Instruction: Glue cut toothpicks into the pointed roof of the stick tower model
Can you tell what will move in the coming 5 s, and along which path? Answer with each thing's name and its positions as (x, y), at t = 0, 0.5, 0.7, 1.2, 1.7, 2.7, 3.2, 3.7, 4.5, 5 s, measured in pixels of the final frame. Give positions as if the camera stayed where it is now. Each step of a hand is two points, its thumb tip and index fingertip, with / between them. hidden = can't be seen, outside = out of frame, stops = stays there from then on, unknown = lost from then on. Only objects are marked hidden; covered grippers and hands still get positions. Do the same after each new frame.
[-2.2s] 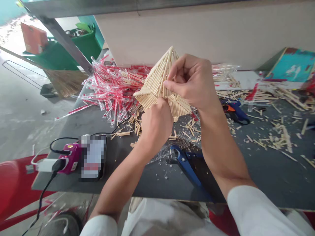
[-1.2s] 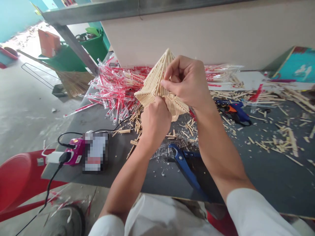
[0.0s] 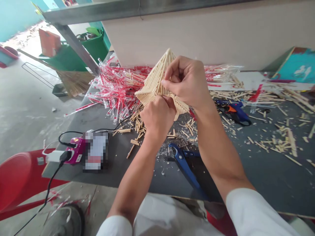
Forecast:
blue-handled cutters: (187, 163) (187, 163) (187, 163) (187, 163) (187, 163) (187, 163) (187, 163) (187, 163) (192, 154) (183, 149)
longer wooden stick: hidden hidden hidden (174, 132) (170, 144) (174, 140) (172, 143) (175, 140) (172, 134) (170, 136)
left hand: (165, 98)/(164, 105) (163, 98)/(161, 104) (161, 100)/(159, 106) (167, 137)/(162, 141) (169, 151)/(164, 150) (172, 145)/(168, 144) (169, 143)/(165, 145) (165, 144)/(168, 142) (162, 142)/(167, 139) (162, 144)/(166, 142)
right hand: (160, 81)/(169, 80) (174, 88)/(180, 77) (192, 89)/(208, 73) (176, 139)/(178, 128) (172, 153)/(176, 159) (173, 147)/(179, 153) (173, 149)/(175, 153) (181, 145)/(179, 144) (197, 167)/(197, 153) (186, 161)/(185, 165)

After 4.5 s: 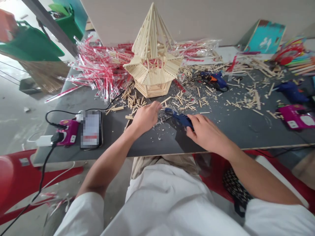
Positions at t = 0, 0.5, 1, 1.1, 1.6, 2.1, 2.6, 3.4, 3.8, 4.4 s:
blue-handled cutters: (183, 121) (175, 114) (170, 112) (170, 112) (169, 112) (169, 112) (168, 111) (164, 117) (164, 123) (213, 106)
longer wooden stick: (164, 102) (163, 104) hidden hidden hidden hidden hidden hidden hidden (148, 123)
left hand: (156, 110)/(160, 108) (156, 112)/(160, 111) (157, 110)/(158, 111) (156, 111)/(158, 110) (156, 111)/(157, 110) (158, 109)/(157, 109) (159, 109)/(157, 110) (154, 117)/(152, 119) (154, 125)/(154, 129) (149, 125)/(145, 130)
right hand: (188, 127)/(188, 117) (178, 118)/(178, 125) (174, 120)/(174, 126) (175, 121)/(173, 125) (170, 119)/(174, 127) (172, 118)/(174, 126) (171, 118)/(174, 127) (168, 122)/(172, 130) (171, 128)/(178, 137) (211, 113)/(218, 118)

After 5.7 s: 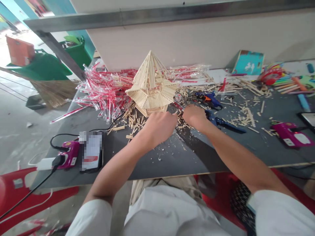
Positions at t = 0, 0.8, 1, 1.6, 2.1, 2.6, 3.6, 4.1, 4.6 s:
longer wooden stick: (175, 114) hidden hidden hidden (116, 78) (92, 76) hidden hidden (70, 78)
short cut wooden stick: hidden (171, 97) (166, 96) (154, 92) (128, 77) (106, 75) hidden hidden (87, 71)
left hand: (175, 121)/(170, 124) (173, 102)/(174, 90) (168, 101)/(169, 90) (156, 97)/(156, 86) (132, 87)/(129, 68) (114, 84)/(105, 67) unknown
right hand: (185, 114)/(187, 115) (171, 95)/(174, 100) (166, 96)/(170, 101) (178, 108)/(172, 101) (175, 116)/(176, 117) (162, 121)/(159, 115) (102, 105)/(88, 98) (103, 107)/(100, 107) (114, 111)/(112, 111)

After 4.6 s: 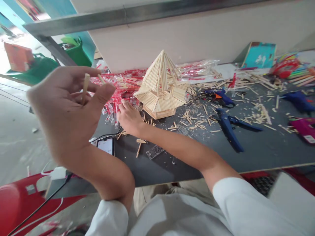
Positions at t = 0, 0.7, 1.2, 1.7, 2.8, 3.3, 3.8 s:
blue hot glue gun: (222, 97) (222, 97) (220, 96) hidden (182, 40) (178, 48) (178, 50)
longer wooden stick: (85, 88) (122, 86) (134, 89) (144, 88) (141, 86) stops
short cut wooden stick: (102, 79) (131, 83) (142, 88) (151, 85) (147, 85) stops
left hand: (112, 89)/(97, 72) (138, 89)/(131, 78) (148, 92)/(142, 84) (155, 93)/(152, 81) (150, 91)/(149, 80) stops
right hand: (123, 115)/(121, 115) (223, 78)/(227, 70) (213, 98)/(222, 97) unknown

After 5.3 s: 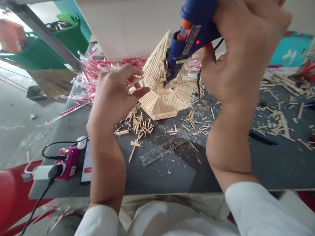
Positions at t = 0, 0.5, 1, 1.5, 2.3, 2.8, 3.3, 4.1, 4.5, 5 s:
blue hot glue gun: (192, 33) (196, 29) (200, 21) (205, 17) (206, 15) (212, 11) outside (248, 61) (241, 97) (241, 97)
longer wooden stick: (135, 82) (135, 83) (135, 83) (136, 82) (138, 82) (138, 79) (135, 77) (128, 75) (134, 77) (141, 78)
short cut wooden stick: (143, 81) (142, 82) (143, 81) (144, 81) (146, 82) (147, 78) (150, 78) (154, 78) (157, 80) (160, 81)
left hand: (148, 89)/(145, 76) (148, 89)/(145, 75) (149, 90)/(146, 74) (148, 89)/(148, 76) (151, 91)/(149, 75) (148, 87)/(153, 71) unknown
right hand: (206, 46)/(191, 20) (214, 45)/(197, 6) (215, 36)/outside (213, 27)/outside (211, 22)/outside (212, 28)/outside (232, 26)/outside (182, 78)/(179, 49) (158, 88)/(152, 78) (164, 89)/(162, 79)

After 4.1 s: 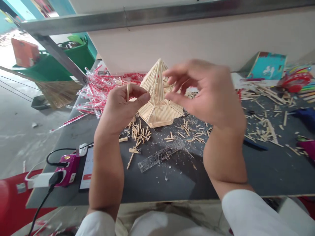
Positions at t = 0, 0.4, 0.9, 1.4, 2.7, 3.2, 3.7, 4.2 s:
blue hot glue gun: (216, 84) (213, 110) stops
longer wooden stick: (128, 92) (133, 93) (139, 94) (139, 92) (142, 93) (143, 92) stops
short cut wooden stick: (149, 94) (151, 96) (154, 97) stops
left hand: (151, 96)/(148, 96) (156, 96)/(151, 102) (157, 97)/(153, 104) (152, 95)/(149, 100) stops
right hand: (170, 95)/(165, 76) (152, 102)/(147, 94) (157, 102)/(155, 95) (157, 101)/(153, 96) (160, 102)/(157, 95) (157, 102)/(157, 95) (160, 99)/(157, 97) (159, 102)/(156, 95)

